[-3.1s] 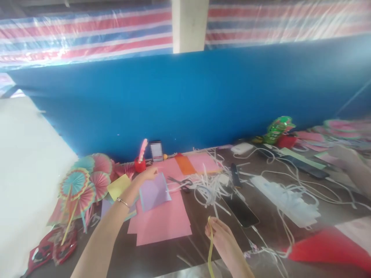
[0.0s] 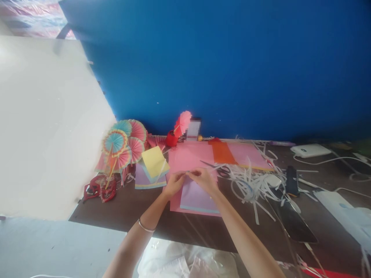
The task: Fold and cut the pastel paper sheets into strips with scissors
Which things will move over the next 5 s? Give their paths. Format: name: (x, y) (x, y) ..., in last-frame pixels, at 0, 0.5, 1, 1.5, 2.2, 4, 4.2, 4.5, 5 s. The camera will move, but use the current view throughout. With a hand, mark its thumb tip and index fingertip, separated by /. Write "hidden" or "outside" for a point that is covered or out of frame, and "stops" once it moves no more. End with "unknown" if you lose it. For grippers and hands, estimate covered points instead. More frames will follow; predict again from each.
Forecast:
left hand: (186, 174)/(192, 173) (186, 175)/(191, 174) (186, 173)/(191, 175) (184, 173)/(189, 175) (185, 172)/(188, 177) (188, 177)/(186, 166) (188, 178)/(191, 172) stops

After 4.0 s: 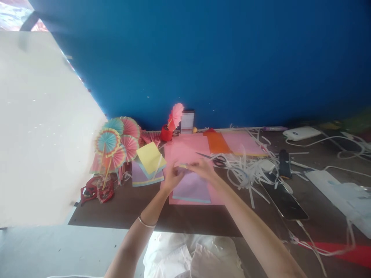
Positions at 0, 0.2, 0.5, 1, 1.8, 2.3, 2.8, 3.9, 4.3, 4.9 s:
left hand: (185, 170)/(182, 159) (184, 171)/(187, 164) (183, 171)/(186, 165) (182, 171)/(186, 166) (182, 169)/(185, 164) (181, 165)/(181, 159) (181, 165)/(180, 160) (184, 166)/(186, 168) (184, 166)/(186, 166) (188, 178)/(186, 166)

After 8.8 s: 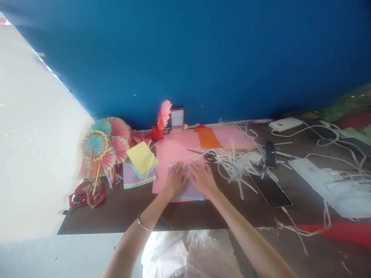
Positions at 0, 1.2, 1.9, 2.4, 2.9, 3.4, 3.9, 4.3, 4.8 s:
purple paper sheet with blue edging: (186, 182) (186, 182) (184, 188) (191, 188) (184, 183) (183, 181) (179, 180) stops
yellow paper strip: (186, 165) (186, 165) (188, 170) (190, 169) (182, 165) (183, 163) (179, 164) stops
yellow paper strip: (150, 165) (150, 165) (150, 165) (150, 165) (150, 165) (150, 165) (152, 165) (175, 169) (189, 167)
left hand: (186, 176)/(187, 166) (197, 170)/(188, 169) (190, 172)/(187, 172) (194, 172)/(194, 170) (172, 170)/(169, 171) (146, 168)/(149, 169) (148, 175)/(148, 176) (168, 182)/(168, 183) (182, 185)/(181, 188)
right hand: (193, 171)/(191, 164) (205, 173)/(201, 172) (209, 174)/(203, 164) (202, 170)/(200, 168) (201, 167)/(199, 162) (197, 165)/(197, 163) (192, 164)/(193, 158) (170, 174)/(173, 173) (185, 172)/(187, 172)

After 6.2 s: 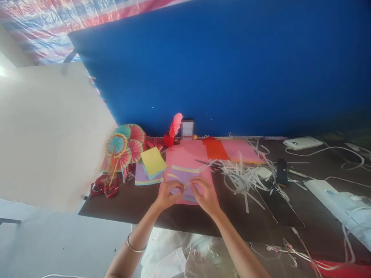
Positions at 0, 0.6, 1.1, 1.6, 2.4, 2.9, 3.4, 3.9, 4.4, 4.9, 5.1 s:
purple paper sheet with blue edging: (185, 184) (185, 184) (185, 184) (185, 184) (185, 184) (180, 185) (191, 179) (196, 182) stops
yellow paper strip: (185, 169) (185, 169) (185, 169) (185, 169) hidden hidden (178, 178) (196, 194) stops
yellow paper strip: (175, 178) (156, 183) (165, 186) (205, 214) (252, 242) (244, 238) (244, 231) (221, 203) (216, 198) (221, 205) (221, 207)
white tape backing strip: (189, 184) (191, 181) (197, 178) (207, 184) hidden hidden hidden hidden hidden hidden hidden
left hand: (183, 190)/(186, 192) (135, 177)/(143, 190) (158, 182)/(158, 191) (178, 182)/(182, 184) (199, 163)/(204, 162) (196, 185)/(194, 181) (191, 161)/(187, 161) (184, 172)/(182, 173) (173, 185)/(173, 187) (179, 174)/(186, 169) (181, 173)/(187, 168)
right hand: (191, 184)/(189, 185) (208, 180)/(206, 180) (201, 188)/(199, 178) (204, 196)/(202, 196) (244, 217)/(242, 217) (234, 212)/(234, 214) (235, 206)/(234, 208) (207, 185)/(205, 189) (204, 182)/(203, 185) (209, 187)/(209, 190) (209, 189)/(209, 193)

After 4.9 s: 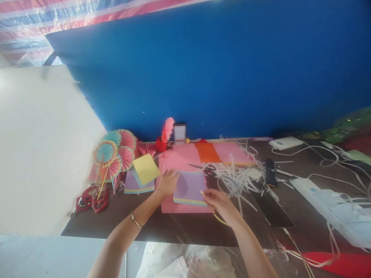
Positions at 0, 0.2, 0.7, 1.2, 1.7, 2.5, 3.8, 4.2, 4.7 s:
yellow paper strip: (189, 202) (189, 202) (189, 202) (189, 202) (189, 203) (188, 203) (189, 195) (192, 193) (191, 197)
yellow paper strip: (215, 214) (215, 216) (215, 218) (212, 215) (188, 174) (186, 174) (182, 171) (178, 171) hidden
left hand: (173, 179)/(179, 174) (174, 179)/(180, 173) (172, 173)/(178, 171) (179, 173)/(178, 172) (178, 174)/(180, 174) (177, 176)/(182, 175) (171, 171)/(175, 175) (174, 178)/(172, 168) (177, 173)/(179, 172)
right hand: (203, 193)/(203, 196) (203, 196)/(203, 200) (203, 197)/(203, 201) (199, 192)/(199, 197) (180, 174)/(182, 178) (179, 174)/(182, 179) (182, 172)/(184, 175) (183, 169)/(182, 172) (189, 170)/(189, 170)

